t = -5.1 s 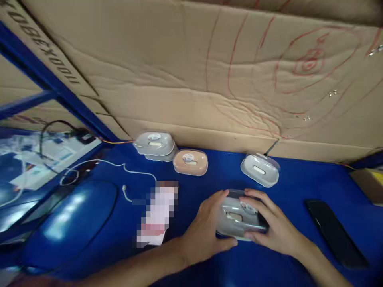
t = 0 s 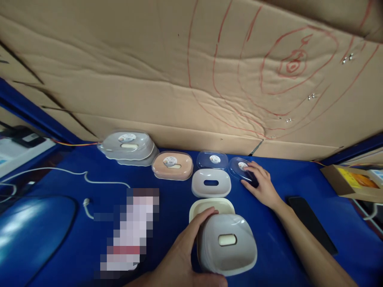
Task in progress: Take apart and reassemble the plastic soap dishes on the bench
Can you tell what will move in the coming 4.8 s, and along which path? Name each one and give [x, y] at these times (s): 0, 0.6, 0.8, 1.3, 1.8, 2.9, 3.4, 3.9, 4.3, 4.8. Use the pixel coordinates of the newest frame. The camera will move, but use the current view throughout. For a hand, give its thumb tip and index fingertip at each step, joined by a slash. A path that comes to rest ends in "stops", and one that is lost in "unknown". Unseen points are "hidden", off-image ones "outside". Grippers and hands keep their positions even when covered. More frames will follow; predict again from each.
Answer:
gray slotted soap tray: [211, 183] [211, 183] [211, 183] [211, 183] [211, 183] [211, 183] [211, 183] [211, 183] [213, 183] [211, 207]
cream soap dish base: [211, 211] [211, 211] [211, 211] [211, 211] [211, 211] [211, 211] [211, 211] [209, 215] [208, 214] [205, 221]
gray slotted soap tray: [227, 242] [224, 232] [229, 231] [224, 229] [250, 196] [250, 187] stops
cream soap dish base: [227, 241] [224, 231] [229, 229] [222, 230] [227, 242] [227, 246] [258, 226] [253, 219] [254, 222] [254, 222]
left hand: outside/[211, 211] [224, 278]/[212, 203] [225, 280]/[211, 205] [216, 282]/[204, 206] outside/[210, 216] [227, 284]/[222, 223] [204, 242]/[211, 209] [193, 246]/[205, 208] [209, 240]/[198, 203] [207, 237]/[190, 195]
right hand: [243, 179]/[244, 168] [231, 275]/[216, 217] [241, 272]/[221, 218] [235, 284]/[216, 232] [252, 214]/[245, 191] [233, 283]/[213, 234] [270, 250]/[247, 219] [248, 227]/[237, 210] [221, 199]/[215, 192] [230, 214]/[221, 209]

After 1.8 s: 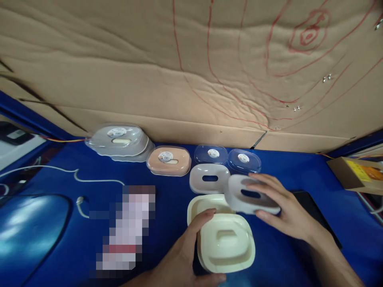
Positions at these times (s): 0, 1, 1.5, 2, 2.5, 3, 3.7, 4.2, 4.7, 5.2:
clear soap dish lid with sticker: [211, 155] [211, 155] [211, 155] [211, 155] [211, 155] [211, 155] [211, 155] [212, 173] [213, 187] [206, 209]
gray slotted soap tray: [209, 179] [209, 179] [209, 179] [209, 179] [212, 178] [209, 205] [204, 210] [203, 212] [203, 210] [201, 214]
cream soap dish base: [209, 208] [209, 208] [209, 208] [204, 219] [203, 219] [199, 227] [194, 216] [192, 218] [192, 215] [185, 217]
gray slotted soap tray: [251, 195] [252, 184] stops
cream soap dish base: [226, 242] [225, 249] [259, 223] [254, 218] [252, 223] stops
left hand: [218, 286]/[209, 214] [226, 283]/[221, 222] [203, 238]/[209, 206] [192, 243]/[203, 204] [208, 239]/[196, 200] [205, 237]/[188, 191] [191, 204]/[194, 192] [186, 201]/[196, 197] [182, 196]/[198, 193] [185, 197]/[198, 199]
right hand: [254, 211]/[246, 187] [233, 281]/[211, 235] [272, 245]/[248, 216] [249, 224]/[238, 207] [220, 196]/[215, 188] [230, 212]/[220, 207] [218, 183]/[209, 169] [214, 184]/[211, 165] [214, 206]/[211, 174] [214, 231]/[206, 195]

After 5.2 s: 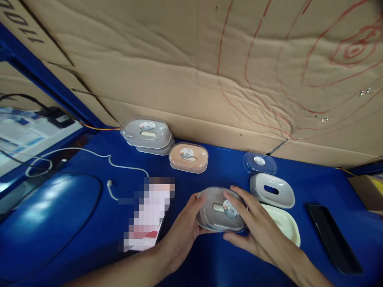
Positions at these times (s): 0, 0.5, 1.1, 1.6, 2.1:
clear soap dish lid with sticker: [223, 208] [222, 209] [224, 207] [228, 177] [232, 165]
gray slotted soap tray: [220, 211] [221, 212] [222, 211] [226, 180] [231, 169]
cream soap dish base: [219, 210] [219, 210] [221, 209] [226, 180] hidden
left hand: [206, 193]/[215, 197] [205, 193]/[217, 198] [202, 193]/[216, 191] [204, 198]/[216, 201] [209, 203]/[218, 215]
right hand: [228, 230]/[225, 194] [228, 232]/[224, 196] [230, 232]/[226, 196] [230, 194]/[231, 168] [190, 173]/[190, 145]

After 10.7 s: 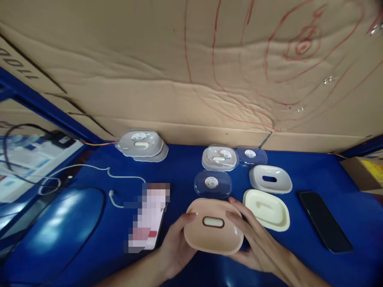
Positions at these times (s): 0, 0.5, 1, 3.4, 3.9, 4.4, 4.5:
peach slotted soap tray: [214, 226] [212, 226] [213, 227] hidden [213, 229] [200, 242] [206, 240]
cream soap dish base: [213, 223] [212, 225] [213, 226] hidden [212, 227] [199, 239] [206, 238]

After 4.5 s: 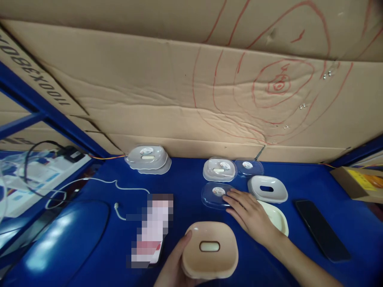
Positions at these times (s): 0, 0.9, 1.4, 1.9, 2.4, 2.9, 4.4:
clear soap dish lid with sticker: [218, 195] [215, 215] [216, 217] [197, 189] [199, 189] [185, 172] [184, 171]
peach slotted soap tray: [210, 250] [213, 216] [214, 218] [196, 195] [198, 196] [185, 177] [184, 175]
cream soap dish base: [209, 247] [211, 215] [213, 217] [196, 195] [198, 196] [186, 177] [186, 175]
left hand: [195, 228]/[210, 231] [202, 204]/[218, 206] [205, 207]/[218, 208] [182, 200]/[206, 206] [181, 194]/[196, 190] [176, 193]/[193, 190] [199, 204]/[203, 214]
right hand: [231, 208]/[223, 199] [234, 236]/[222, 228] [228, 239]/[218, 231] [210, 203]/[197, 193] [215, 200]/[203, 186] [203, 176]/[187, 167] [223, 181]/[218, 165]

